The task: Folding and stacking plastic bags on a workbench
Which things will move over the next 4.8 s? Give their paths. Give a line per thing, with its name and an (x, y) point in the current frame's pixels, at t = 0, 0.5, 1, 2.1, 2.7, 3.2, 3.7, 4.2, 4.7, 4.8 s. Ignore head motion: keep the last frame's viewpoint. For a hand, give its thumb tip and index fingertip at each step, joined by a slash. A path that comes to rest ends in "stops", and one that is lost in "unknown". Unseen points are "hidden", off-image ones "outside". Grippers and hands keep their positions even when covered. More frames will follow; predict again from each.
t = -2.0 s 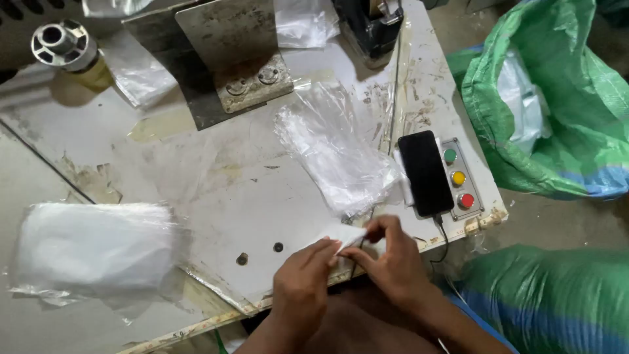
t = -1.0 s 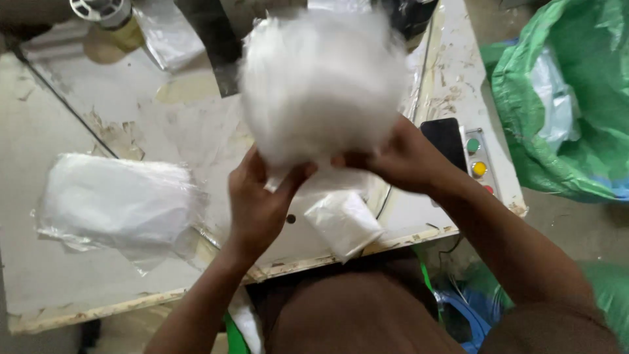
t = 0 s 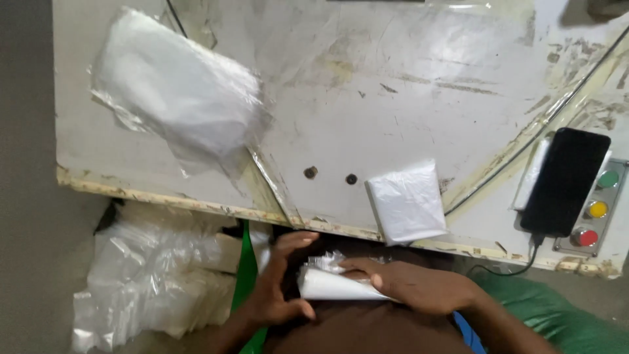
bundle of clear plastic bags: (339, 282) (412, 187) (341, 231) (378, 243) (342, 181) (353, 171) (354, 171) (365, 177) (373, 221) (386, 236)
left hand: (313, 317)/(308, 243) (346, 212)/(305, 144) (232, 153)/(222, 133) (339, 211)/(325, 194) (404, 243)/(417, 224) (363, 191)/(354, 140) (363, 191)/(363, 146) (361, 181)/(335, 136) (367, 211)/(363, 200) (362, 222)/(366, 216)
right hand: (370, 278)/(333, 269) (426, 212)/(425, 193) (357, 215)/(350, 214) (411, 225)/(382, 205) (381, 199)/(370, 191) (367, 154)/(359, 178) (349, 208)/(363, 157) (369, 190)/(383, 147) (377, 204)/(371, 193) (387, 219)/(376, 222)

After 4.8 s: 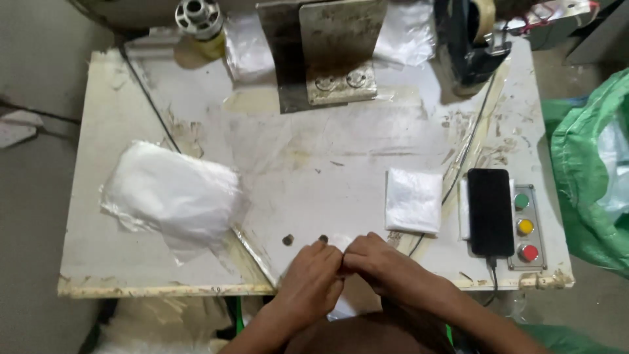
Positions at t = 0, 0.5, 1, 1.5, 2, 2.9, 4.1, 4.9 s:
folded white plastic bag packet: (414, 201) (414, 201) (414, 201) (414, 201) (414, 201) (404, 224) hidden hidden
bundle of clear plastic bags: (349, 280) (346, 255) (328, 218) (337, 219) (361, 214) (404, 203) (619, 149) (619, 149)
left hand: (337, 278)/(338, 271) (342, 253)/(339, 212) (320, 252)/(338, 229) (339, 248)/(348, 228) (382, 250)/(381, 243) (410, 210)/(401, 165) (380, 192)/(384, 180) (376, 192)/(381, 182)
right hand: (356, 270)/(346, 274) (355, 242)/(346, 235) (520, 20)/(535, 50) (503, 47)/(487, 61) (385, 240)/(391, 232) (420, 231)/(456, 203) (486, 219)/(534, 208) (463, 208)/(529, 190)

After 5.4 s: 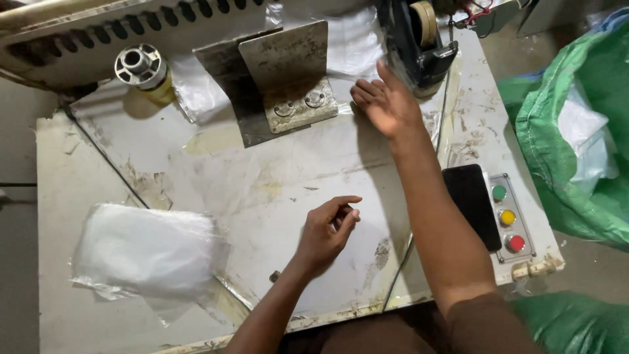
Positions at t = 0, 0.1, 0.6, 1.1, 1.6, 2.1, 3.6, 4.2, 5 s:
bundle of clear plastic bags: (352, 47) (349, 39) (332, 34) (408, 88) (441, 235) (314, 300) (256, 252) (322, 221) (341, 335)
bundle of clear plastic bags: hidden hidden hidden (356, 60) (385, 127) (360, 192) (367, 181) (373, 177) (373, 177)
left hand: (356, 215)/(361, 201) (356, 215)/(360, 205) (363, 207)/(368, 205) (368, 219)/(361, 203) (416, 196)/(418, 200) (303, 285)/(297, 293) (246, 272)/(255, 295) (304, 248)/(302, 235) outside
right hand: (380, 65)/(374, 81) (367, 37)/(365, 51) (323, 34)/(326, 39) (409, 104)/(413, 101) (557, 289)/(526, 225) (452, 213)/(497, 204) (359, 186)/(389, 175) (334, 230)/(342, 224) (368, 343)/(341, 303)

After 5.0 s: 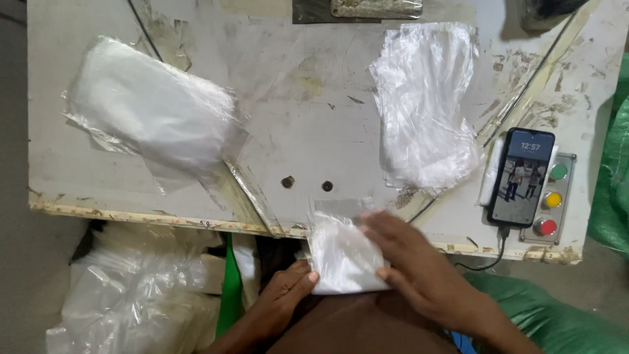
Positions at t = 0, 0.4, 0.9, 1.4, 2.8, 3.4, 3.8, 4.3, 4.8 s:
bundle of clear plastic bags: (346, 256) (343, 273) (311, 217) (361, 202) (317, 208) (330, 196) (324, 174) (333, 176) (346, 223)
left hand: (316, 273)/(330, 289) (335, 272)/(340, 260) (312, 193)/(315, 168) (219, 159)/(202, 150) (333, 192)/(338, 177) (337, 207)/(324, 161) (338, 193)/(322, 151) (320, 187)/(314, 152) (337, 202)/(334, 182)
right hand: (377, 271)/(361, 225) (359, 250)/(333, 252) (354, 218)/(355, 198) (377, 203)/(385, 186) (337, 203)/(335, 177) (342, 178)/(344, 187) (337, 197)/(337, 161) (339, 184)/(350, 140) (350, 197)/(347, 176)

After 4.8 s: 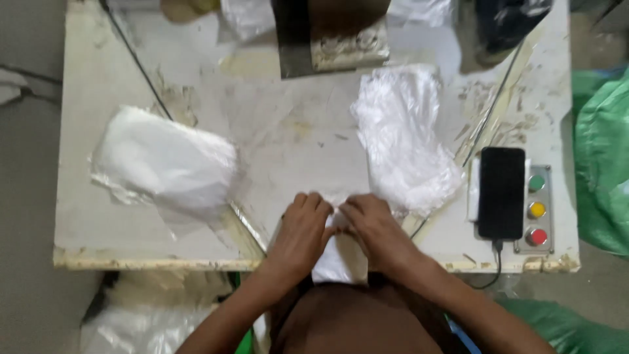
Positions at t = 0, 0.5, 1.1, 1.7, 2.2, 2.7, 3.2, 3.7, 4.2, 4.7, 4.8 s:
bundle of clear plastic bags: (339, 251) (349, 273) (328, 199) (332, 195) (351, 198) (370, 226) (360, 222) stops
bundle of clear plastic bags: (406, 138) (406, 138) (406, 138) (406, 138) (406, 138) (406, 138) (409, 139) (414, 208) (342, 284) (340, 308) (328, 280)
left hand: (334, 233)/(329, 215) (340, 254)/(336, 246) (298, 217)/(318, 192) (327, 224)/(341, 205) (362, 227)/(357, 222) (350, 226)/(348, 192) (362, 140)/(354, 137) (355, 222)/(341, 197) (313, 317)/(335, 304) (333, 322)/(331, 295) (316, 278)/(313, 273)
right hand: (345, 227)/(341, 208) (347, 255)/(347, 248) (452, 89)/(452, 55) outside (378, 198)/(383, 184) (386, 201)/(418, 167) (434, 128)/(436, 120) (412, 224)/(403, 204) (379, 289)/(374, 249) (345, 292)/(330, 294) (371, 264)/(341, 266)

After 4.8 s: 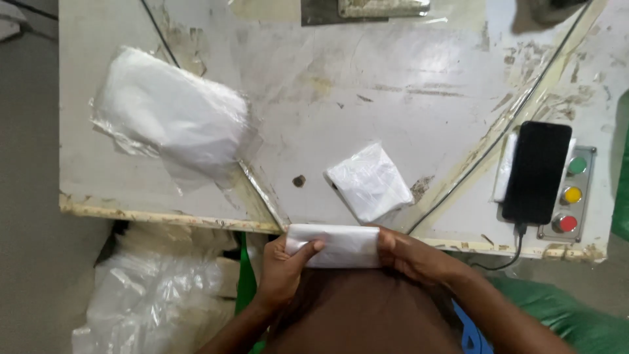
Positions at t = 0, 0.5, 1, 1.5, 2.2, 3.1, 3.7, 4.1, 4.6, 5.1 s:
bundle of clear plastic bags: (334, 246) (334, 194) (324, 209) (308, 228) (340, 168) (350, 179) (349, 179) (351, 191) (366, 248) (363, 242)
left hand: (321, 243)/(319, 238) (313, 193)/(314, 168) (234, 173)/(221, 167) (312, 219)/(321, 198) (344, 175)/(350, 169) (351, 201)/(331, 157) (335, 190)/(328, 153) (345, 192)/(341, 162) (353, 221)/(353, 219) (362, 215)/(350, 213)
right hand: (383, 233)/(348, 233) (362, 217)/(378, 174) (335, 218)/(323, 198) (313, 232)/(300, 205) (350, 189)/(356, 166) (400, 160)/(398, 139) (361, 185)/(367, 138) (365, 190)/(362, 163) (371, 224)/(369, 219) (372, 219)/(362, 223)

